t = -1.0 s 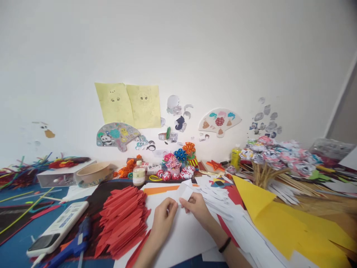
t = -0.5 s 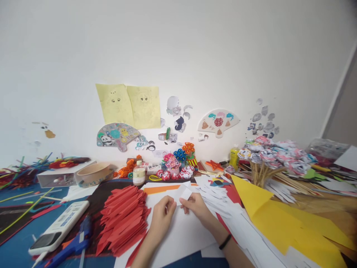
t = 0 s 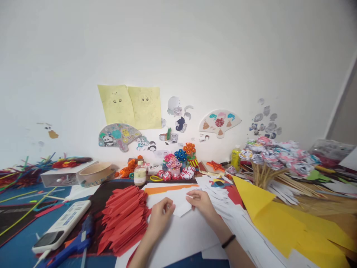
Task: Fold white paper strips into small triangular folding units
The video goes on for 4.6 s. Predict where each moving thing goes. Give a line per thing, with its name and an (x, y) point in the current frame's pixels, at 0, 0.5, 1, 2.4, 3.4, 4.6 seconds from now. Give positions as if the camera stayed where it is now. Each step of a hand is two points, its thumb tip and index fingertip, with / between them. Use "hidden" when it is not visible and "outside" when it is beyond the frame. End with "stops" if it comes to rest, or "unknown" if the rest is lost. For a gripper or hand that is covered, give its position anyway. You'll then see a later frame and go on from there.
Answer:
white paper strip: (183, 207) (184, 216) (185, 215) (185, 215) (185, 217) (183, 212)
left hand: (173, 205)/(173, 208) (173, 217)/(176, 215) (175, 214)/(178, 217) (181, 217)/(182, 218) (177, 220)/(178, 222) (177, 208)/(178, 208)
right hand: (186, 196)/(187, 197) (192, 217)/(192, 216) (193, 215)/(192, 215) (190, 212)/(190, 217) (193, 215)/(191, 220) (187, 214)/(187, 218)

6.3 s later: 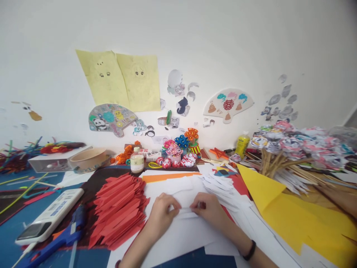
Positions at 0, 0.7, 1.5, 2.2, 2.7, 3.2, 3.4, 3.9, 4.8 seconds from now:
white paper strip: (186, 210) (186, 212) (186, 215) (186, 215) (186, 212) (189, 214) (189, 217) (190, 213) (190, 211)
left hand: (176, 209)/(181, 211) (183, 214)/(183, 215) (184, 219)/(181, 219) (181, 219)/(179, 222) (180, 214)/(181, 212) (181, 219)/(180, 223) (182, 226)/(180, 229) (183, 213)/(182, 217) (176, 206)/(179, 213)
right hand: (196, 209)/(193, 210) (192, 212)/(189, 211) (191, 211)/(193, 217) (194, 213)/(193, 220) (195, 212)/(192, 212) (196, 212)/(200, 221) (198, 218)/(201, 226) (196, 211)/(199, 217) (206, 212)/(202, 214)

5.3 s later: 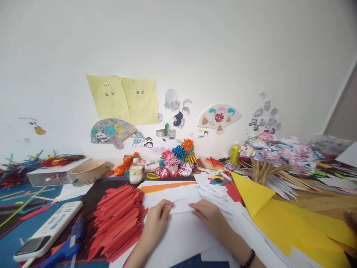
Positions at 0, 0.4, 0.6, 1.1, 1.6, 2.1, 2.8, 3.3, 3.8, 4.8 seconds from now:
white paper strip: (182, 210) (207, 200) (220, 190) (216, 189) (212, 187) hidden hidden hidden hidden hidden
white paper strip: (178, 196) (178, 196) (178, 196) (178, 196) (178, 196) (177, 195) (175, 191) (177, 195) (178, 195) (174, 209)
left hand: (170, 205)/(173, 208) (170, 202)/(173, 205) (168, 201)/(174, 197) (168, 198)/(173, 198) (166, 199)/(169, 202) (166, 193)/(169, 196) (169, 189)/(170, 192) (168, 196)/(171, 187) (176, 199)/(179, 188) (172, 189)/(172, 194)
right hand: (194, 210)/(189, 207) (206, 197)/(202, 200) (226, 187)/(223, 188) (223, 188)/(220, 190) (220, 186)/(217, 184) unknown

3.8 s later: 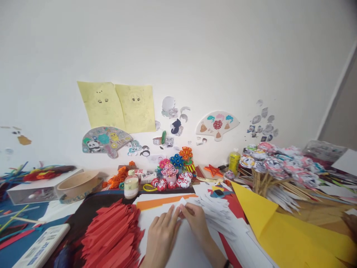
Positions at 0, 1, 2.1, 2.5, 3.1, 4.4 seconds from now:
white paper strip: (178, 213) (173, 232) (176, 232) (177, 229) (178, 228) (183, 216)
left hand: (176, 222)/(179, 209) (172, 212)/(171, 217) (174, 214)/(172, 226) (176, 215)/(176, 226) (178, 216)/(176, 228) (182, 222)/(179, 234)
right hand: (180, 204)/(182, 215) (174, 215)/(175, 227) (178, 212)/(179, 222) (180, 208)/(183, 221) (182, 207)/(184, 218) (187, 200)/(187, 210)

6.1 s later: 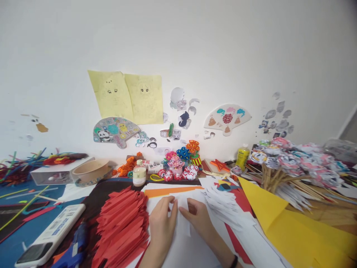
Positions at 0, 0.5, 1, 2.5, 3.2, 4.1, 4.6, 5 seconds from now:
white paper strip: (184, 220) (184, 219) (186, 215) (190, 220) (190, 221) (190, 222) (193, 225) (188, 205)
left hand: (176, 203)/(175, 200) (175, 205)/(175, 202) (177, 199)/(177, 206) (180, 202)/(180, 206) (180, 201)/(179, 208) (181, 203)/(180, 211) (182, 204)/(181, 209) (180, 201)/(177, 206)
right hand: (181, 207)/(192, 213) (180, 209)/(190, 217) (183, 207)/(192, 214) (185, 206)/(197, 213) (184, 206)/(196, 214) (186, 207)/(200, 214) (187, 211)/(201, 214) (194, 196)/(194, 194)

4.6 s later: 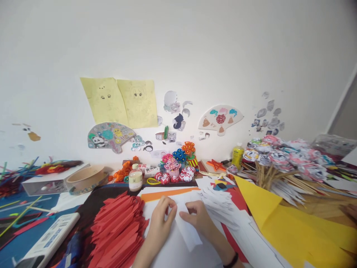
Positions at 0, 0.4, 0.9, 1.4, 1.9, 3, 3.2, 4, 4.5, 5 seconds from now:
white paper strip: (187, 227) (183, 206) (188, 200) (186, 196) (186, 196) (181, 196) (182, 197) (180, 195) (182, 195) (184, 196)
left hand: (176, 206)/(176, 211) (175, 204)/(173, 208) (176, 204)/(173, 207) (181, 207)/(179, 212) (177, 213)/(181, 203) (177, 206)/(175, 211) (177, 205)/(175, 212) (177, 205)/(175, 210) (176, 204)/(175, 212) (177, 205)/(174, 213)
right hand: (182, 213)/(196, 215) (188, 197)/(189, 195) (179, 207)/(180, 212) (181, 204)/(183, 213) (186, 201)/(191, 214) (180, 213)/(177, 212) (178, 215)/(176, 215) (181, 210)/(179, 215) (179, 209)/(177, 210) (179, 208)/(177, 210)

